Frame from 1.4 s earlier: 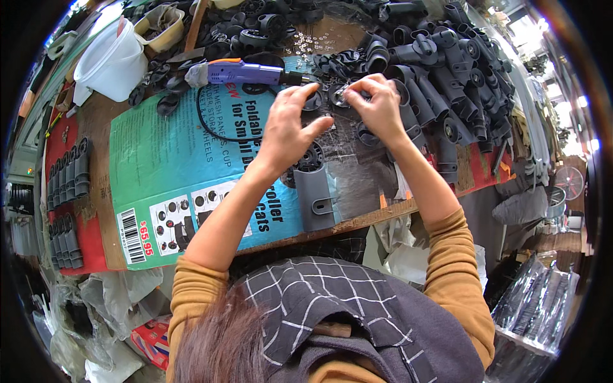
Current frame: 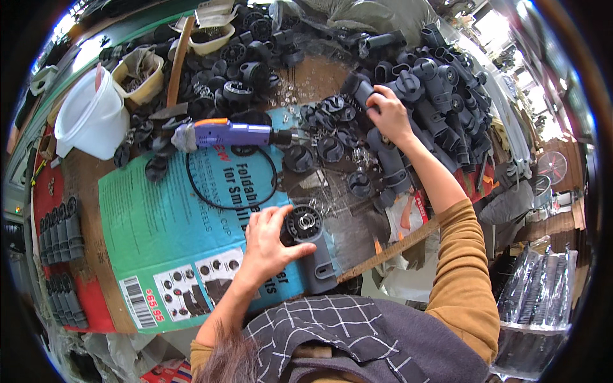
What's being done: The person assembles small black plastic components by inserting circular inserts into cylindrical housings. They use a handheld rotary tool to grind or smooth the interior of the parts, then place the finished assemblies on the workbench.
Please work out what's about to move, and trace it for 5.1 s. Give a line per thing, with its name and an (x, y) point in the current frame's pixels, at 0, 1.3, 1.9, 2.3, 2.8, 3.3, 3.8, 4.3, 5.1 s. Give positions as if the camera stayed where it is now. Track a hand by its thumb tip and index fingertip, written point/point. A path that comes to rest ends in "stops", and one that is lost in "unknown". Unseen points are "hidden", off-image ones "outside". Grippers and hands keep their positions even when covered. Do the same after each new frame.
dark grey tubular joint housing: (312, 249) (305, 236) (309, 240) (311, 255) (314, 260) (317, 273) (336, 291) (308, 248) (310, 258)
round dark plastic joint cap with socket: (360, 90) (301, 113) (342, 209) (312, 218) (301, 224) (316, 245) (333, 264) hidden hidden
left hand: (311, 250)/(288, 208) (300, 220)/(268, 183) (311, 235)/(277, 189) (313, 247)/(282, 205) (301, 242)/(285, 218) (322, 245)/(297, 238) (336, 274)/(325, 244) (325, 243)/(288, 201) (316, 235)/(305, 210)
right hand: (371, 110)/(370, 102) (314, 117)/(308, 111) (343, 219)/(351, 201) (323, 226)/(317, 203) (315, 232)/(301, 215) (318, 257)/(313, 240) (336, 290)/(320, 248) (308, 247)/(304, 230) (348, 152)/(351, 149)

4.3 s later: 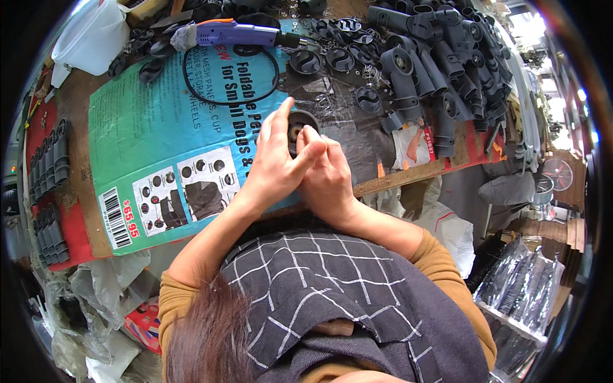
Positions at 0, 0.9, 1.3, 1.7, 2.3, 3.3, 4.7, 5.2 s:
purple electric screwdriver: (238, 35) (238, 35) (238, 35) (238, 35) (238, 35) (299, 1) (425, 113) (429, 116)
dark grey tubular joint housing: (305, 153) (305, 167) (306, 171) (306, 168) (308, 167) (310, 169) stops
left hand: (325, 148)/(289, 102) (316, 142)/(306, 114) (317, 141)/(299, 109) (318, 142)/(300, 110) (320, 139)/(301, 110) (324, 139)/(311, 137) (316, 138)/(307, 137) (325, 142)/(311, 137)
right hand: (305, 156)/(302, 135) (359, 72)/(362, 71) (309, 134)/(309, 129) (335, 74)/(333, 68) (327, 63)/(328, 61) (291, 19)/outside (503, 166)/(434, 64) (509, 159)/(446, 60)

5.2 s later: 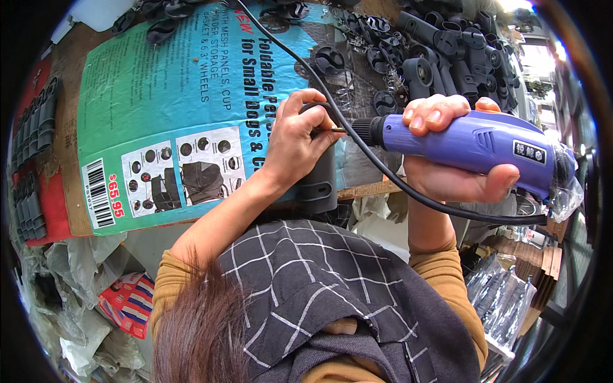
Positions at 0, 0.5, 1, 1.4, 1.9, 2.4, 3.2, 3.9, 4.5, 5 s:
purple electric screwdriver: (469, 144) (471, 147) (460, 153) (444, 154) (433, 140) (424, 118) (269, 11) (274, 12) stops
dark grey tubular joint housing: (35, 204) (35, 204) (35, 204) (35, 204) (35, 204) (35, 204) (35, 204) (35, 204) (48, 196) (309, 144)
small metal coil spring: hidden hidden hidden hidden hidden hidden hidden hidden (356, 112) (348, 96)
left hand: (339, 137)/(326, 131) (339, 137)/(326, 130) (334, 136)/(327, 121) (327, 135)/(323, 120) (331, 130)/(323, 98) (330, 128)/(325, 105) (313, 113)/(311, 96) (170, 96)/(163, 85) (50, 182)/(46, 181) (328, 145)/(284, 85)
right hand: (522, 195)/(492, 97) (523, 207)/(495, 98) (504, 233)/(477, 97) (487, 241)/(458, 98) (483, 224)/(438, 73) (467, 215)/(402, 62) (287, 23)/outside (487, 28)/(477, 25) (357, 114)/(360, 107) (348, 100)/(355, 97)

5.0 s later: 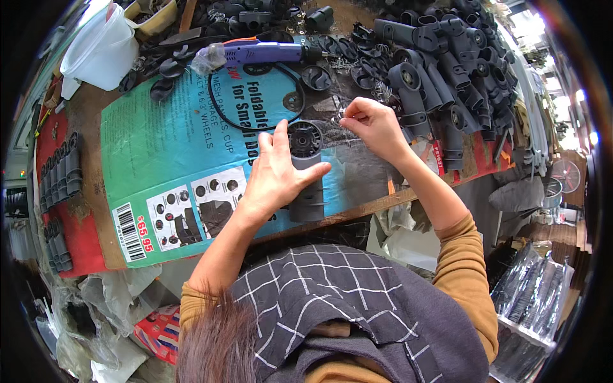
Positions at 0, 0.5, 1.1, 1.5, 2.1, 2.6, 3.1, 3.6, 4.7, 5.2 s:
dark grey tubular joint housing: (306, 172) (318, 172) (322, 174) (322, 174) (320, 170) (323, 180) (328, 183) (332, 196) (331, 181) (323, 184)
round dark plastic joint cap with socket: hidden hidden (319, 17) (307, 121) (354, 120) (316, 137) (322, 148) (348, 171) hidden hidden
small metal coil spring: (338, 119) (315, 138) (316, 137) (316, 137) (316, 137) hidden hidden hidden hidden hidden
left hand: (326, 170)/(278, 121) (324, 170)/(289, 123) (312, 150)/(286, 122) (301, 105)/(306, 106) (321, 171)/(294, 122) (314, 155)/(298, 129) (321, 167)/(301, 152) (350, 163)/(328, 153) (332, 148)/(317, 127) (333, 165)/(321, 131)
right hand: (341, 123)/(347, 119) (318, 144)/(313, 125) (306, 25)/(326, 5) (322, 143)/(311, 102) (356, 135)/(365, 115) (329, 148)/(320, 128) (327, 164)/(322, 140) (346, 187)/(359, 140) (332, 147)/(330, 134) (326, 145)/(319, 150)

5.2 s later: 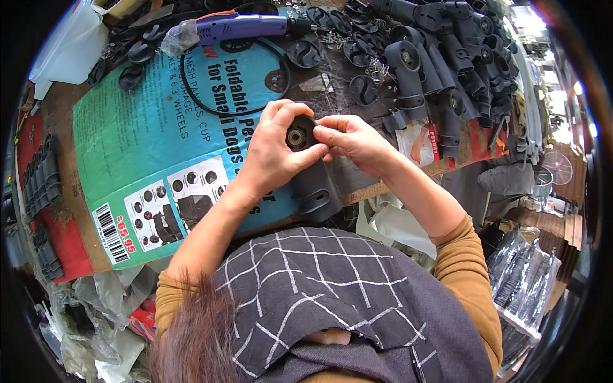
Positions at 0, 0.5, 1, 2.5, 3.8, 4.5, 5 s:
purple electric screwdriver: (238, 28) (238, 28) (238, 28) (238, 28) (238, 28) (226, 22) (410, 63)
small metal screw: hidden hidden hidden hidden (332, 116) (328, 123) (325, 129)
left hand: (321, 151)/(308, 114) (317, 152)/(308, 118) (326, 147)/(304, 111) (324, 138)/(308, 110) (331, 139)/(316, 119) (325, 134)/(317, 127) (328, 135)/(317, 127)
right hand: (313, 129)/(305, 132) (343, 63)/(345, 62) (350, 56)/(350, 52) (311, 132)/(315, 125) (336, 115)/(338, 112) (245, 34)/(234, 4) (368, 61)/(406, 41)

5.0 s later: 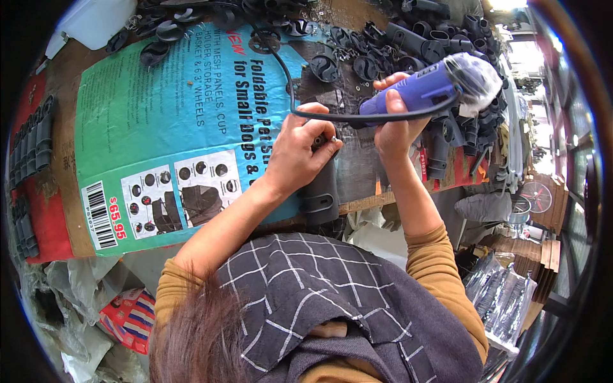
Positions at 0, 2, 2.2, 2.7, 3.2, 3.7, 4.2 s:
purple electric screwdriver: (421, 92) (444, 151) (435, 152) (415, 127) outside (288, 25) (288, 25)
dark grey tubular joint housing: (320, 179) (319, 181) (319, 180) (318, 181) (319, 172) (336, 88) hidden
left hand: (336, 146)/(328, 137) (334, 147)/(327, 131) (332, 147)/(327, 127) (331, 145)/(324, 118) (332, 136)/(323, 115) (329, 49)/(318, 26) (230, 88)/(209, 73)
right hand: (387, 85)/(418, 73) (484, 196)/(449, 97) (471, 201)/(430, 94) (453, 188)/(396, 76) outside (341, 90)/(333, 83) (469, 28)/(465, 29)

